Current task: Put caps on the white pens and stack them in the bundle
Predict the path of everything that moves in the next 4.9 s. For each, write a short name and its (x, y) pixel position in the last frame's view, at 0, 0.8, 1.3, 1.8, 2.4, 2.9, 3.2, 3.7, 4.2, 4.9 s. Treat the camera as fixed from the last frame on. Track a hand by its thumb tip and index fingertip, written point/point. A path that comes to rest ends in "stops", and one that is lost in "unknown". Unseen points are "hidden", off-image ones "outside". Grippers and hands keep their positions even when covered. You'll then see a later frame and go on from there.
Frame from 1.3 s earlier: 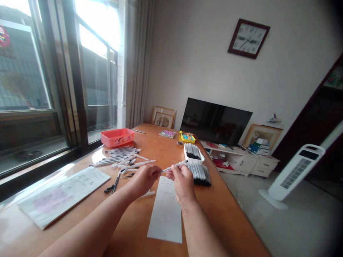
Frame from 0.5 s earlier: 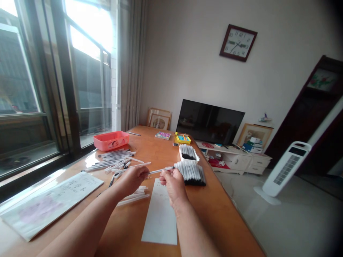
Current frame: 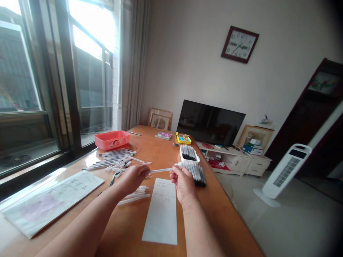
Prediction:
white pen with black tip: (162, 170) (165, 173) (191, 171) (186, 171) hidden hidden hidden hidden hidden hidden
thin black ink refill: hidden hidden hidden hidden hidden (143, 177) (143, 177) (152, 178) (160, 166) (160, 165)
left hand: (147, 173)/(149, 175) (150, 173)/(152, 176) (147, 166)/(148, 163) (145, 164)/(146, 164) (141, 164)/(144, 164) (133, 178)/(137, 178) (134, 180)/(137, 181) (146, 177)/(148, 179) (126, 164)/(127, 162) (131, 171)/(132, 173)
right hand: (173, 167)/(174, 167) (176, 167)/(175, 171) (193, 168)/(194, 167) (188, 174)/(186, 173) (191, 170)/(191, 169) (170, 172)/(169, 175) (168, 173)/(166, 175) (158, 180)/(153, 178) (165, 176)/(162, 175) (165, 175)/(162, 175)

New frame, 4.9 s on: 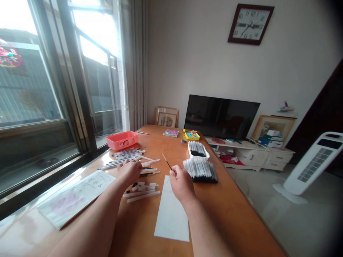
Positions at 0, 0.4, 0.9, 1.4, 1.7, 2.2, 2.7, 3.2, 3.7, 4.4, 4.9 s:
white pen barrel: hidden (151, 156) (153, 163) (158, 164) (156, 164) (163, 165) (174, 169) stops
thin black ink refill: (168, 163) (177, 156) (177, 162) (177, 164) (172, 167) hidden hidden hidden hidden hidden hidden
left hand: (141, 169)/(142, 171) (152, 162)/(153, 160) (158, 163)/(157, 162) (160, 165)/(160, 164) (161, 164)/(162, 166) (164, 164)/(166, 168) (147, 159)/(145, 164) (128, 174)/(130, 172) (131, 174)/(133, 172) (131, 177)/(130, 176) (132, 175)/(133, 173)
right hand: (173, 172)/(170, 172) (176, 165)/(175, 166) (179, 161)/(179, 162) (171, 165)/(170, 164) (167, 167)/(166, 163) (166, 167)/(164, 167) (177, 164)/(177, 167) (176, 164)/(173, 164) stops

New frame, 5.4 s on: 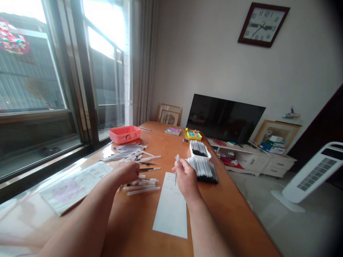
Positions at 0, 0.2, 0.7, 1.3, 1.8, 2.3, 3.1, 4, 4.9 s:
white pen barrel: (177, 168) (176, 168) (169, 165) (161, 168) (162, 169) (163, 168) (163, 168) (162, 166) (162, 171)
small pen tip cap: hidden hidden (152, 158) (158, 160) (159, 161) (159, 161) (160, 160) (160, 159) (161, 164)
left hand: (134, 179)/(137, 178) (134, 179)/(137, 178) (152, 163)/(152, 161) (157, 160)/(157, 157) (158, 161)/(159, 160) (159, 160)/(159, 159) (159, 160)/(161, 160) (160, 156)/(162, 159) (162, 159)/(159, 165)
right hand: (177, 161)/(173, 162) (177, 161)/(173, 162) (167, 165)/(165, 164) (161, 169)/(158, 175) (161, 168)/(158, 173) (162, 168)/(159, 171) (162, 166)/(157, 170) (163, 161)/(162, 169) (159, 165)/(161, 170)

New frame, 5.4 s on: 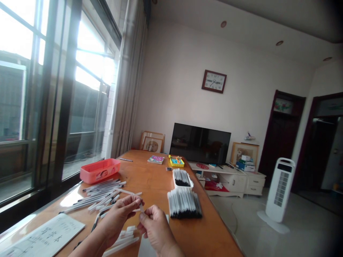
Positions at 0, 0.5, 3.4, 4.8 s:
white pen barrel: (143, 213) (144, 221) (156, 211) (138, 209)
small pen tip cap: (140, 205) (141, 205) (164, 196) hidden
left hand: (141, 200)/(141, 205) (140, 200)/(140, 203) (132, 206)/(132, 201) (134, 198)/(134, 198)
right hand: (140, 208)/(143, 217) (140, 210)/(141, 219) (159, 200)/(160, 205) (140, 214)/(141, 215)

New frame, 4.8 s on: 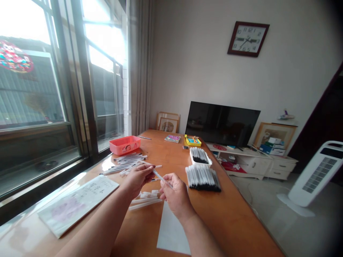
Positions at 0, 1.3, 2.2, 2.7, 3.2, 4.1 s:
white pen barrel: (159, 176) (162, 173) (171, 167) (201, 176) (198, 175) hidden
left hand: (156, 168)/(155, 167) (151, 165)/(150, 164) (153, 165)/(152, 163) (149, 163)/(148, 163) (146, 162)/(145, 163) (137, 184)/(139, 182)
right hand: (162, 180)/(163, 182) (178, 171)/(174, 174) (183, 172)/(183, 178) (205, 174)/(205, 177) (202, 178)/(204, 180) (182, 175)/(182, 179)

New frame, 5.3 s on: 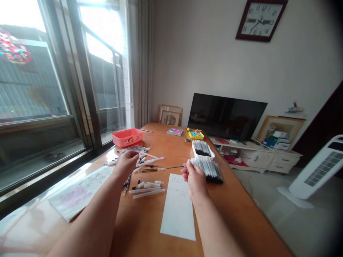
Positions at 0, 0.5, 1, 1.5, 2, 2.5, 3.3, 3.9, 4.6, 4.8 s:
thin black ink refill: (173, 168) (174, 168) (175, 168) (177, 168) (178, 168) (177, 169) (179, 165) (181, 163) (170, 175) hidden
white pen barrel: hidden hidden hidden hidden hidden (154, 182) (157, 162) (164, 161) (172, 171) (171, 170)
small bunch of white pen barrels: (148, 192) (148, 192) (148, 192) (151, 191) (150, 183) (150, 181) (151, 177) (151, 177) hidden hidden
left hand: (146, 157)/(144, 157) (136, 169)/(138, 167) unknown
right hand: (188, 161)/(184, 166) (190, 160)/(186, 166) (191, 159)/(188, 165) (194, 159)/(189, 165) (193, 159)/(189, 165) (193, 159)/(189, 165) (197, 159)/(191, 164) (200, 159)/(193, 162) (187, 159)/(178, 164) (176, 163)/(172, 169)

